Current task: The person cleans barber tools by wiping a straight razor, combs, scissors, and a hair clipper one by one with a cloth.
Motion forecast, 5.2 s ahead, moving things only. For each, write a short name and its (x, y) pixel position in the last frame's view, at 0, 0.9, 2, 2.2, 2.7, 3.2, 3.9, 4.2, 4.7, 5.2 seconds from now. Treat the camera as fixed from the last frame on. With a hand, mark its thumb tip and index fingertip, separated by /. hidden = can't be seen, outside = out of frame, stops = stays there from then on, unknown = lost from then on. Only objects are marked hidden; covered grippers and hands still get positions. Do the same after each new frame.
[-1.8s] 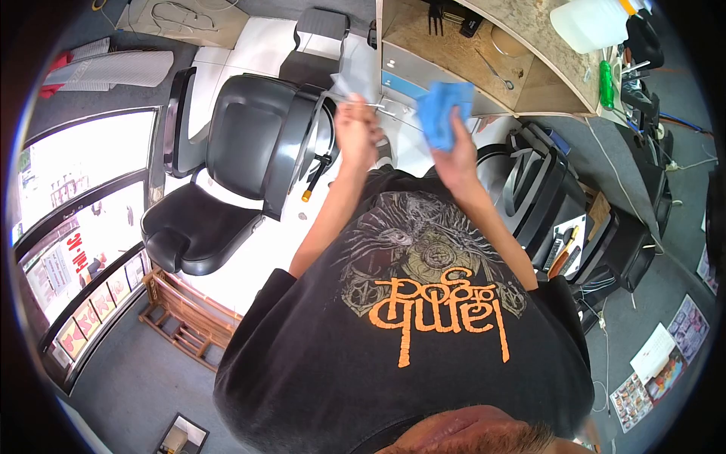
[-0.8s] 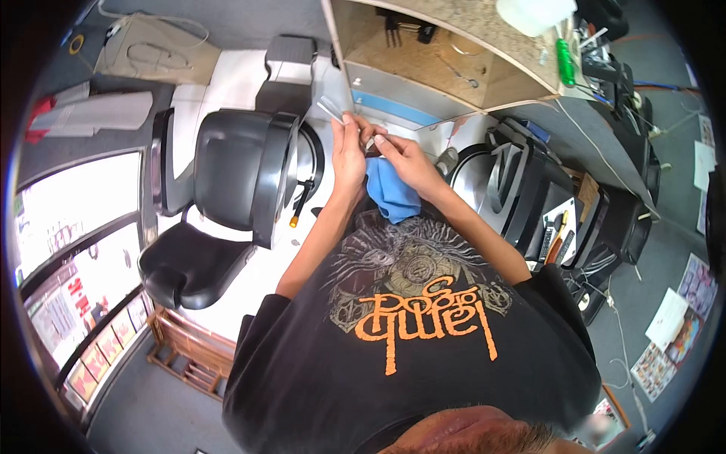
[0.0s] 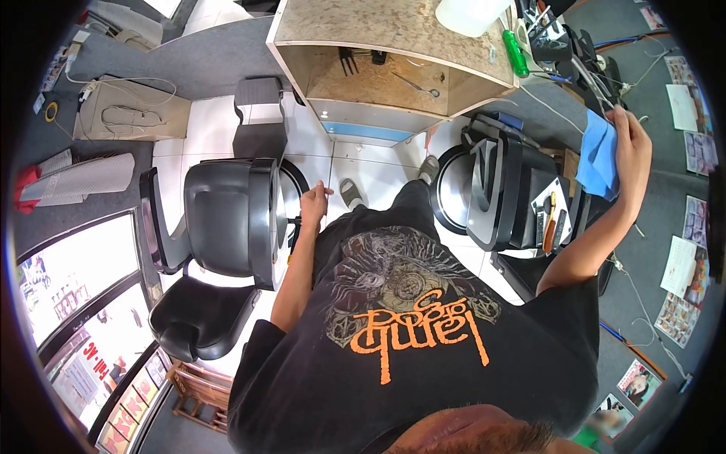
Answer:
blue cleaning cloth: (598, 157) (607, 126) (450, 170) (418, 167) (394, 152) (358, 147) (338, 138) (373, 191) (413, 126) (401, 142)
black double-sided wide-tooth comb: (347, 58) (347, 58) (330, 73) (334, 77) (351, 146) (350, 148) (359, 165) (363, 173) (370, 185) (336, 142)
left hand: (318, 182)/(330, 194) (337, 158)/(335, 155) (336, 100)/(318, 99) (338, 107)/(330, 111) (349, 184)/(348, 182) (372, 183)/(374, 190) (359, 173)/(364, 193) (375, 203)/(369, 210) (363, 200)/(364, 224) (344, 174)/(346, 178)
right hand: (619, 109)/(611, 117) (627, 84)/(611, 76) (441, 152)/(426, 156) (390, 172)/(380, 154) (395, 126)/(376, 126) (361, 122)/(360, 139) (344, 162)/(347, 142) (360, 172)/(375, 172) (419, 93)/(404, 105) (420, 124)/(396, 116)

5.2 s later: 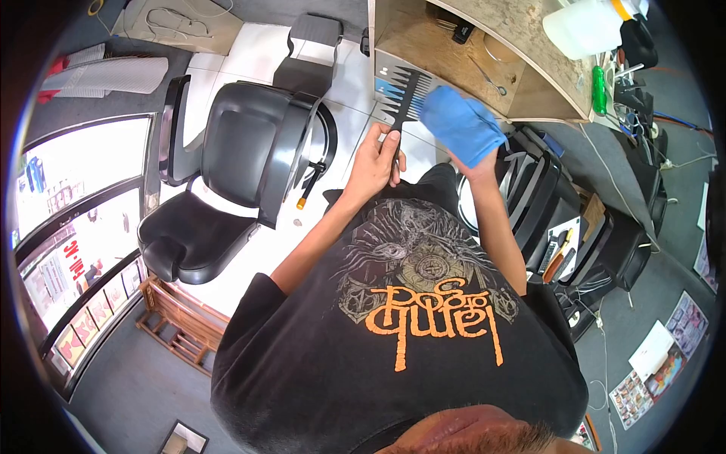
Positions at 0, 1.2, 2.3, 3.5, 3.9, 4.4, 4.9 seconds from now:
blue cleaning cloth: (462, 125) (455, 115) (459, 123) (419, 160) (453, 132) (402, 160) (431, 93)
black double-sided wide-tooth comb: (405, 100) (402, 96) (382, 88) (306, 96) (331, 100) (381, 106) (372, 106)
left hand: (399, 134)/(397, 140) (403, 133)/(410, 146) (390, 121)/(402, 130) (276, 87)/(304, 74) (315, 77)/(338, 77) (392, 122)/(404, 121) (382, 122)/(383, 129)
right hand: (486, 115)/(465, 99) (475, 99)/(452, 90) (478, 106)/(451, 99) (417, 142)/(421, 137) (478, 112)/(446, 110) (395, 127)/(401, 145) (429, 118)/(429, 109)

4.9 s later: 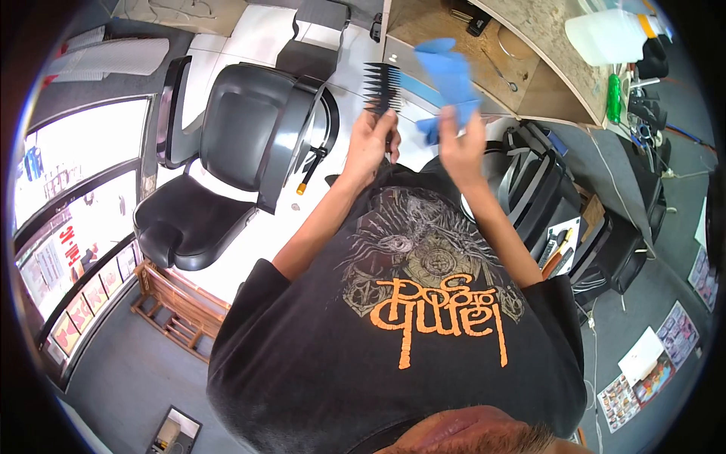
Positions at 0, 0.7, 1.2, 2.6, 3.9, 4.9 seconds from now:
blue cleaning cloth: (447, 85) (478, 98) (412, 96) (492, 127) (486, 175) (663, 209)
black double-sided wide-tooth comb: (383, 94) (387, 95) (404, 131) (389, 85) (467, 111) (677, 151)
left hand: (394, 111)/(393, 119) (381, 120)/(385, 108) (413, 144)/(400, 126) (390, 113)/(391, 116) (441, 118)/(431, 120) (421, 121)/(421, 111)
right hand: (443, 111)/(443, 101) (492, 99)/(481, 95) (422, 129)/(427, 112) (488, 93)/(476, 98) (498, 134)/(495, 126) (693, 175)/(689, 190)

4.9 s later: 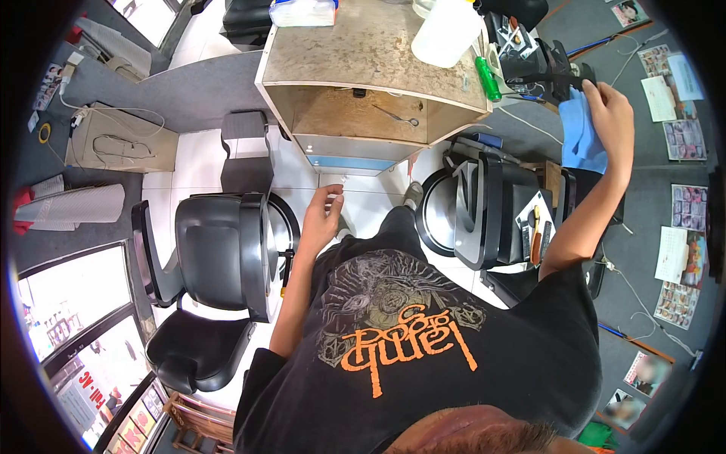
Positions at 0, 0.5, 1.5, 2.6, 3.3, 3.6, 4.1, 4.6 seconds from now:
blue cleaning cloth: (581, 134) (556, 97) (487, 201) (432, 235) (387, 187) (321, 205) (345, 202) (368, 175)
black double-sided wide-tooth comb: (558, 76) (533, 61) (521, 68) stops
gold and black electric shaver: hidden hidden hidden hidden (327, 186) (335, 205) (349, 238) (341, 233)
left hand: (341, 198)/(339, 189) (347, 214)/(344, 207) (345, 200)/(347, 218) (345, 75)/(331, 67) (303, 181)/(332, 175) (322, 202)/(326, 191) (334, 211)/(347, 209) (314, 205)/(346, 219)
right hand: (587, 81)/(595, 96) (565, 53)/(568, 56) (495, 152)/(468, 149) (449, 209)/(419, 214) (409, 156)/(371, 159) (315, 205)/(311, 179) (327, 189)/(337, 188) (341, 189)/(333, 175)

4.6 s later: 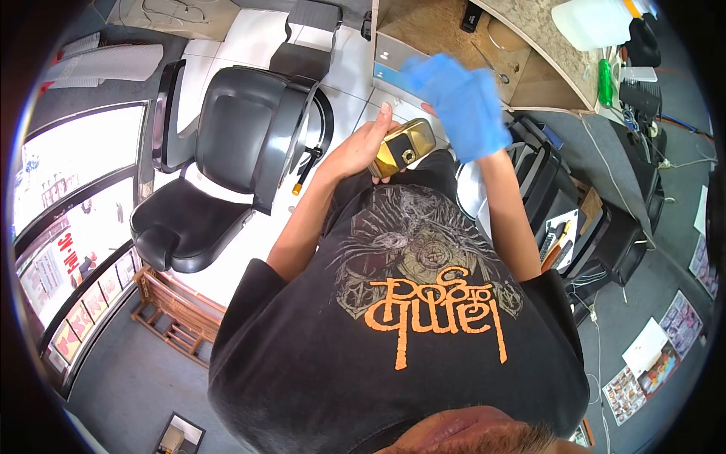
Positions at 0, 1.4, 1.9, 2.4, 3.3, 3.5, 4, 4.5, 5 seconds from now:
blue cleaning cloth: (459, 102) (480, 107) (399, 140) (416, 129) (429, 115) (412, 125) (438, 107) (418, 99) (434, 105)
gold and black electric shaver: (402, 148) (388, 124) (395, 166) (402, 168) (404, 137) (401, 151) (405, 126) (401, 100) (392, 106)
left hand: (389, 105)/(410, 137) (349, 86)/(390, 90) (385, 107)/(415, 126) (401, 109)/(430, 136) (392, 111)/(414, 132) (393, 111)/(413, 143) (392, 105)/(413, 116) (397, 100)/(396, 106) (368, 91)/(395, 93)
right hand: (425, 102)/(419, 84) (517, 97)/(486, 78) (394, 124)/(403, 116) (410, 95)/(409, 117) (423, 98)/(410, 92) (402, 104)/(408, 106) (444, 83)/(413, 88) (415, 89)/(419, 90) (463, 87)/(432, 101)

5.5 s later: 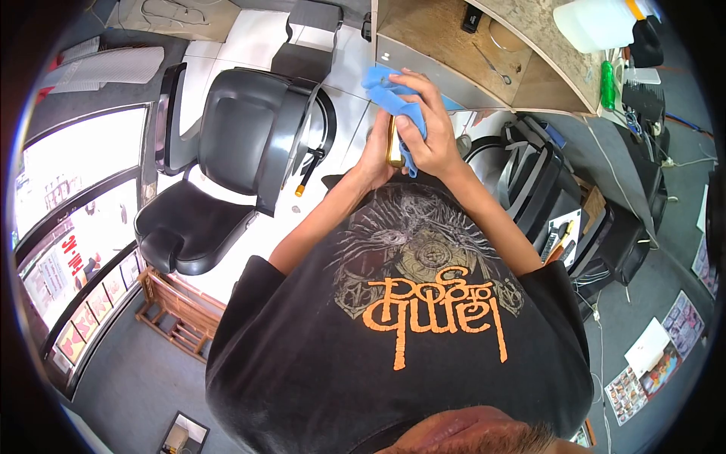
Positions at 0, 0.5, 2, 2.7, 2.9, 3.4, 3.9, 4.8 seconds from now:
blue cleaning cloth: (397, 107) (451, 89) (432, 123) (403, 136) (407, 139) (416, 143) (424, 131) (444, 132)
gold and black electric shaver: (395, 136) (404, 137) (406, 131) (380, 126) (382, 128) (387, 124) (387, 125) (362, 116)
left hand: (382, 101)/(414, 109) (383, 103)/(432, 135) (383, 105)/(407, 120) (352, 108)/(393, 105) (354, 106)/(397, 109) (359, 108)/(392, 115) (359, 109)/(389, 111) (321, 106)/(366, 98)
right hand: (396, 121)/(392, 99) (476, 61)/(434, 58) (419, 105)/(422, 104) (410, 148)/(406, 124) (411, 152)/(406, 127) (417, 156)/(413, 131) (427, 141)/(422, 125) (475, 106)/(434, 105)

